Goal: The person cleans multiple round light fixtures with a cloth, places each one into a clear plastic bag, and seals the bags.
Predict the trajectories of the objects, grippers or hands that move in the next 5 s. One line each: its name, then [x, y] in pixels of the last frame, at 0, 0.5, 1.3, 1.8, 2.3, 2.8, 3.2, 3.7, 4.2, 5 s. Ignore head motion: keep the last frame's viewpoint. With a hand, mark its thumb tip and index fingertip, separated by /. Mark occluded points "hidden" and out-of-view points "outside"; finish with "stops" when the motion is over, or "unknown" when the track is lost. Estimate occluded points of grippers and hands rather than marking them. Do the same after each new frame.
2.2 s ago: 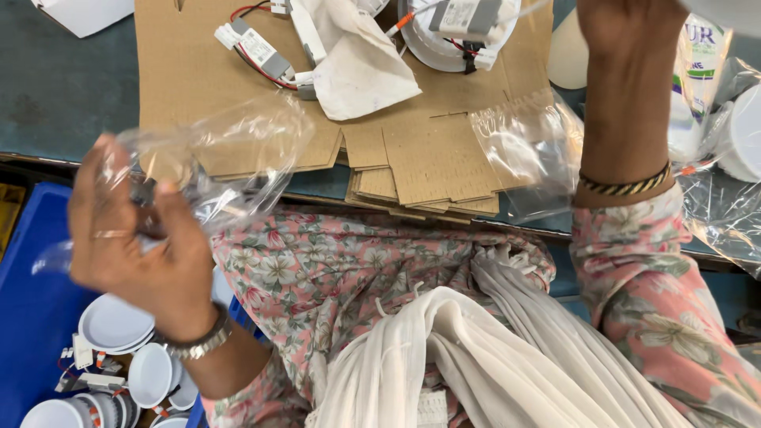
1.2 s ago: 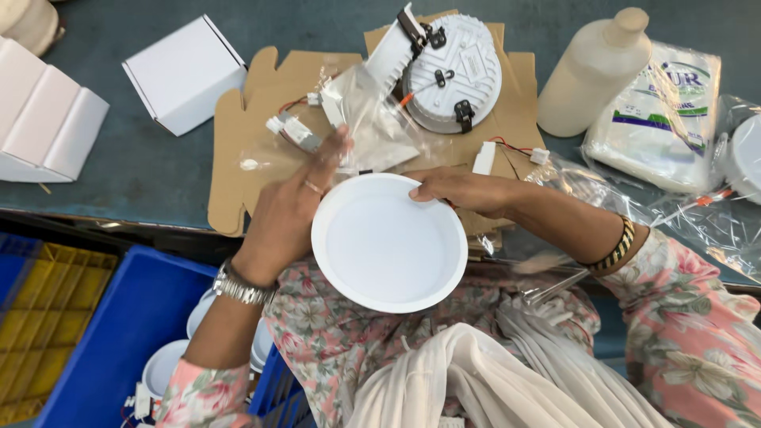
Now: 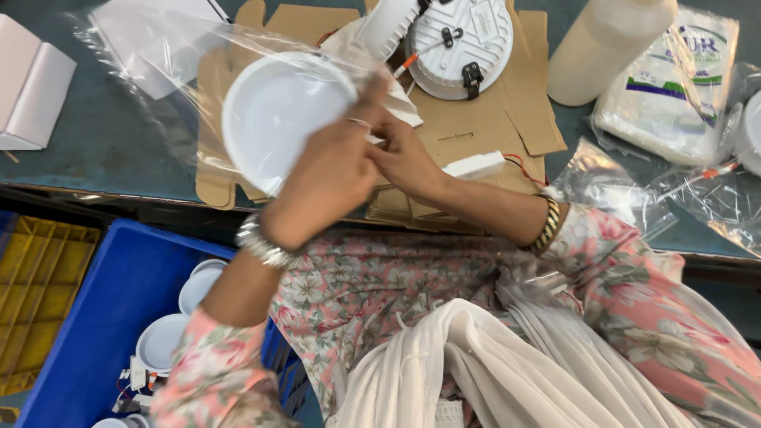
round white light fixture: [289, 121] [345, 56] hidden hidden hidden outside outside hidden hidden hidden
clear plastic bag: [220, 95] [357, 74] [586, 124] [651, 122] [740, 118] outside outside hidden hidden hidden
clear plastic bag: [609, 190] [609, 190] [609, 190] [609, 190] [707, 206] [475, 182] [446, 173] [376, 221] [290, 273] [274, 341]
left hand: [361, 160]/[375, 72] [382, 196]/[411, 137] [512, 260]/[537, 230] [517, 274]/[532, 249] [546, 287]/[571, 281] [404, 151]/[388, 164] [406, 206]/[390, 153] [404, 238]/[401, 230] [383, 280]/[361, 288] [340, 311]/[343, 305]
right hand: [356, 143]/[353, 106] [372, 115]/[397, 67] [613, 30]/[600, 26] unknown

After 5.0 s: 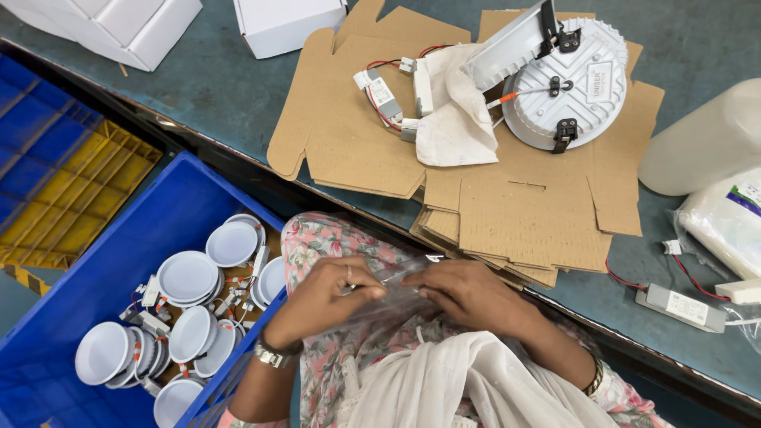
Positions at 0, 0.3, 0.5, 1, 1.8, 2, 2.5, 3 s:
clear plastic bag: [390, 303] [402, 314] [409, 314] [414, 314] [391, 320] [367, 283] [367, 294] [359, 288]
left hand: [379, 297]/[383, 292] [409, 305]/[407, 298] [418, 305]/[415, 297] [422, 296]/[422, 289] [398, 301]/[392, 304] [340, 258]/[342, 262] [338, 320]/[353, 321] [338, 303]/[335, 279]
right hand: [424, 298]/[409, 285] [423, 297]/[416, 290] [427, 293]/[419, 282] [440, 288]/[438, 278] [417, 313]/[420, 302] [400, 333]/[404, 323] [387, 346]/[374, 329] [380, 335]/[368, 326]

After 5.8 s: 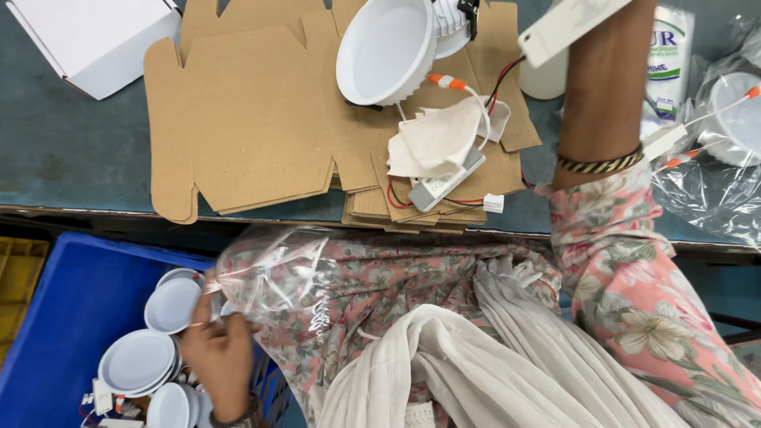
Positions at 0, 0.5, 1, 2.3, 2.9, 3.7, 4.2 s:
clear plastic bag: [274, 273] [179, 123] [205, 151] [264, 160] [239, 161] [250, 158] [240, 180]
round white light fixture with white driver: hidden [400, 39] [335, 79] [362, 261] [303, 204] [285, 175] [264, 164]
left hand: [230, 316]/[205, 280] [278, 141]/[257, 121] [284, 111]/[283, 78] [269, 268]/[275, 204] [228, 289]/[261, 219] [286, 287]/[317, 219] [291, 269]/[308, 196]

